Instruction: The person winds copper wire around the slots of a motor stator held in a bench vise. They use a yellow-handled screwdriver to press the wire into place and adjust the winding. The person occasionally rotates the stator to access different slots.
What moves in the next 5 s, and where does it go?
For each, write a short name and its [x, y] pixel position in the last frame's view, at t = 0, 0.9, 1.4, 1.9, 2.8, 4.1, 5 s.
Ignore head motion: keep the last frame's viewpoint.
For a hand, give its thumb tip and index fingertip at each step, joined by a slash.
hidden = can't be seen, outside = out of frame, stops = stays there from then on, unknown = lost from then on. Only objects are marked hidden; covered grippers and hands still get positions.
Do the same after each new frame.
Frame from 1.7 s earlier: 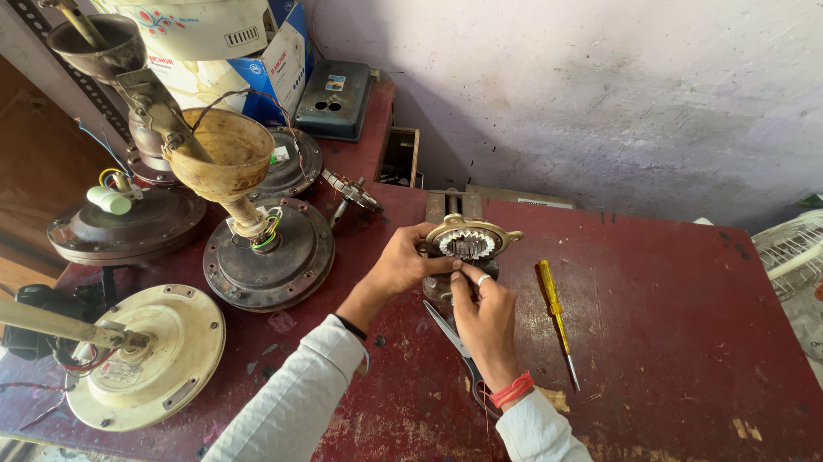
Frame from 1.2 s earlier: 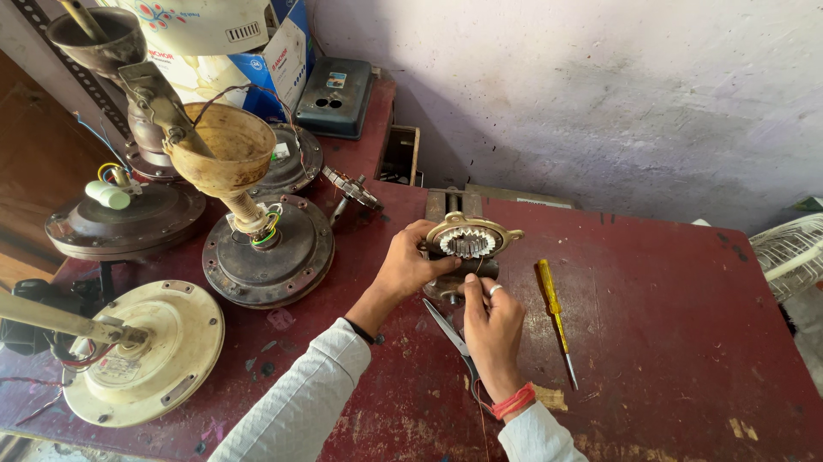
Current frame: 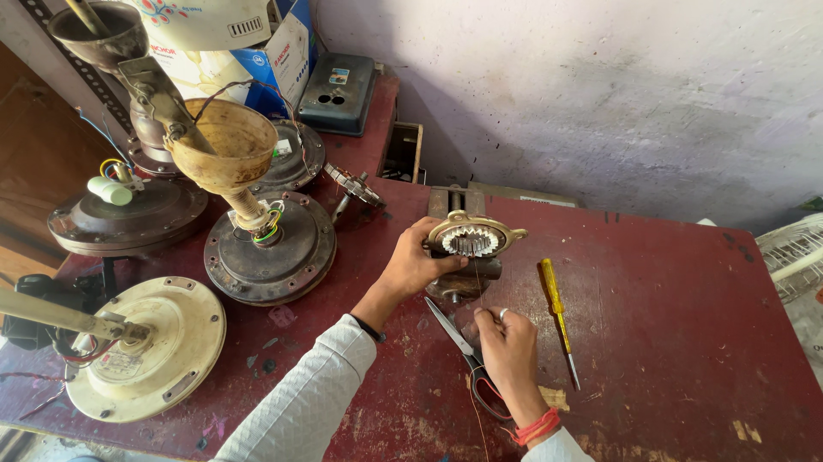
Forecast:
thin copper wire: [481, 305] [473, 262] [474, 261] [470, 260] [478, 344] [468, 421] [470, 343]
right hand: [479, 312]/[475, 330] [468, 264]/[471, 272] [472, 260]/[474, 269] [468, 258]/[473, 265] [478, 379]/[474, 385] [467, 293]/[489, 270] [462, 384]/[463, 389]

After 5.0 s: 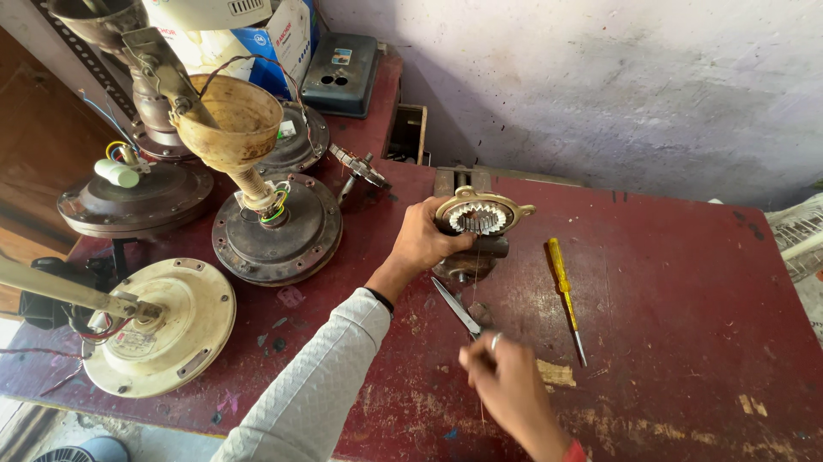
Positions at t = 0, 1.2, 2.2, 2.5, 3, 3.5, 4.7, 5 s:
yellow-handled screwdriver: [564, 293] [564, 293] [564, 293] [564, 293] [564, 293] [564, 293] [563, 293] [580, 318]
thin copper wire: [476, 321] [453, 362] [458, 357] [460, 350] [462, 343] [483, 272] [464, 311] [464, 311]
left hand: [471, 240]/[463, 207] [431, 252]/[436, 220] [436, 187]/[452, 212] [445, 195]/[458, 220] [430, 203]/[460, 211] [462, 254]/[469, 220] [471, 240]/[474, 218] [471, 242]/[473, 218]
right hand: [468, 360]/[469, 364] [467, 271]/[478, 260] [464, 274]/[459, 280] [468, 273]/[461, 279] [474, 272]/[470, 287] [477, 288]/[474, 301] [559, 310]/[565, 310] [537, 286]/[548, 286]

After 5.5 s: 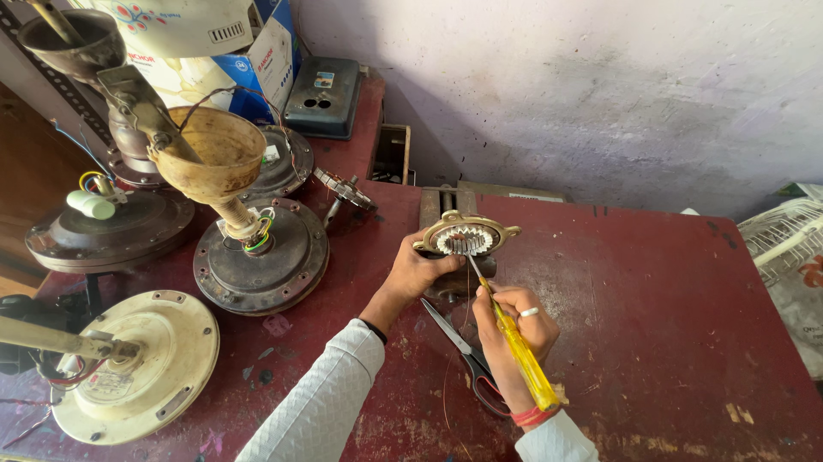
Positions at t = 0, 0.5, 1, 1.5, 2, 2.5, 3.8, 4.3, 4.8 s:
yellow-handled screwdriver: [508, 329] [485, 333] [480, 328] [488, 339] [543, 333] [627, 165] [466, 134] [455, 137] [447, 137]
brass-rimmed motor stator: [464, 237] [465, 237] [465, 237] [465, 237] [468, 235] [468, 233] [477, 236] [478, 232] [480, 230]
right hand: [480, 289]/[495, 301] [466, 292]/[476, 302] [463, 284]/[473, 300] [470, 300]/[480, 310] [489, 273]/[501, 275] [566, 155]/[568, 145] [463, 180]/[465, 178] [455, 177]/[461, 179] [448, 175]/[453, 176]

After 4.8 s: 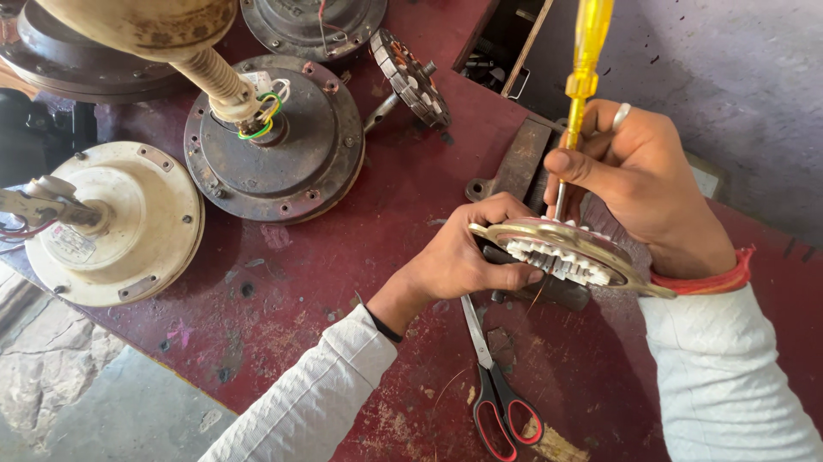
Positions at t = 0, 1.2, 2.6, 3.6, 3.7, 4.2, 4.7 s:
yellow-handled screwdriver: [581, 86] [490, 109] [544, 92] [617, 89] [636, 97] [708, 226] [594, 382]
brass-rimmed motor stator: [561, 254] [553, 248] [556, 249] [551, 249] [549, 249] [546, 254] [532, 248]
left hand: [532, 278]/[539, 239] [525, 274]/[538, 229] [524, 273]/[527, 238] [520, 274]/[527, 237] [517, 273]/[526, 235] [519, 282]/[539, 245] [509, 279]/[526, 245]
right hand: [552, 156]/[560, 155] [500, 193]/[518, 174] [515, 172]/[542, 163] [555, 171]/[581, 159] [572, 167]/[590, 163] [647, 244]/[655, 258] [544, 346]/[558, 338]

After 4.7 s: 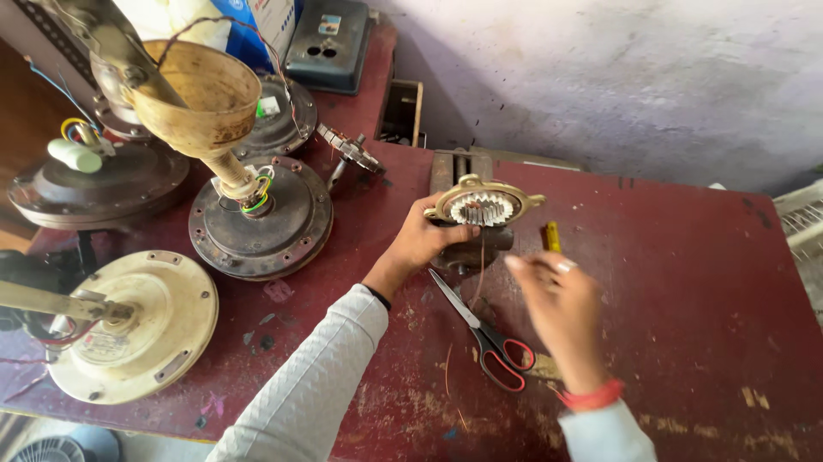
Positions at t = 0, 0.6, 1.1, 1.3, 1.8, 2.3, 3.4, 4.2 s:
thin copper wire: [475, 302] [476, 360] [520, 415] [472, 347] [483, 318] [480, 273] [482, 283] [482, 387]
left hand: [475, 232]/[477, 207] [481, 238]/[479, 218] [479, 239]/[481, 214] [479, 238]/[480, 211] [473, 242]/[469, 178] [479, 237]/[475, 201] [483, 284]/[492, 267] [430, 164]/[465, 195]
right hand: [514, 262]/[522, 260] [466, 332]/[464, 338] outside [588, 373]/[592, 342] [478, 249]/[486, 248] [479, 283]/[477, 286] [482, 312]/[480, 307] [483, 228]/[487, 230]

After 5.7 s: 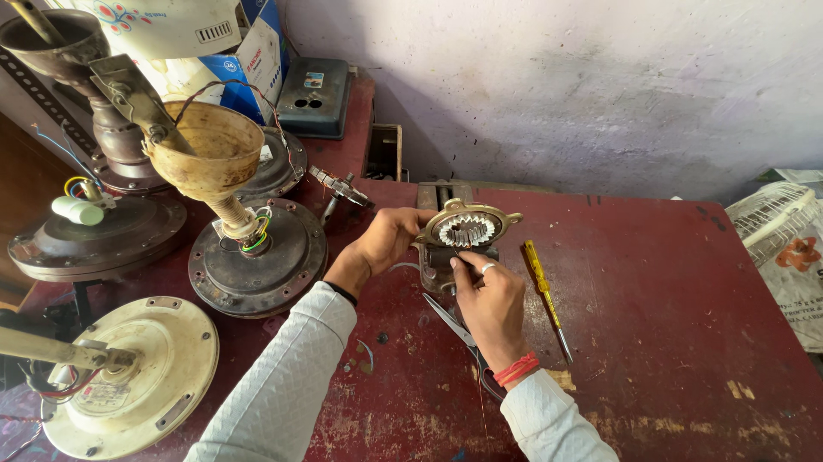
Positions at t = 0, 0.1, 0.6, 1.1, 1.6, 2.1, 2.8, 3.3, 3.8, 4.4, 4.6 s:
thin copper wire: [481, 385] [480, 385] [464, 267] [484, 286] [486, 299] [485, 310] [476, 258] [473, 398] [476, 401] [470, 296] [469, 339]
left hand: [419, 226]/[456, 219] [433, 247]/[460, 227] [460, 255]/[456, 226] [461, 256]/[455, 227] [465, 258]/[457, 228] [463, 253]/[458, 220] [467, 250]/[461, 228] [467, 252]/[462, 234] [467, 254]/[468, 233] stops
right hand: [455, 262]/[460, 254] [458, 262]/[461, 253] [459, 275]/[462, 258] [488, 298]/[486, 295] [490, 315]/[487, 315] [484, 321]/[484, 317] [480, 267]/[491, 259] [474, 247]/[483, 249] [473, 249]/[480, 253] [478, 319]/[475, 314] [472, 403]/[471, 395]

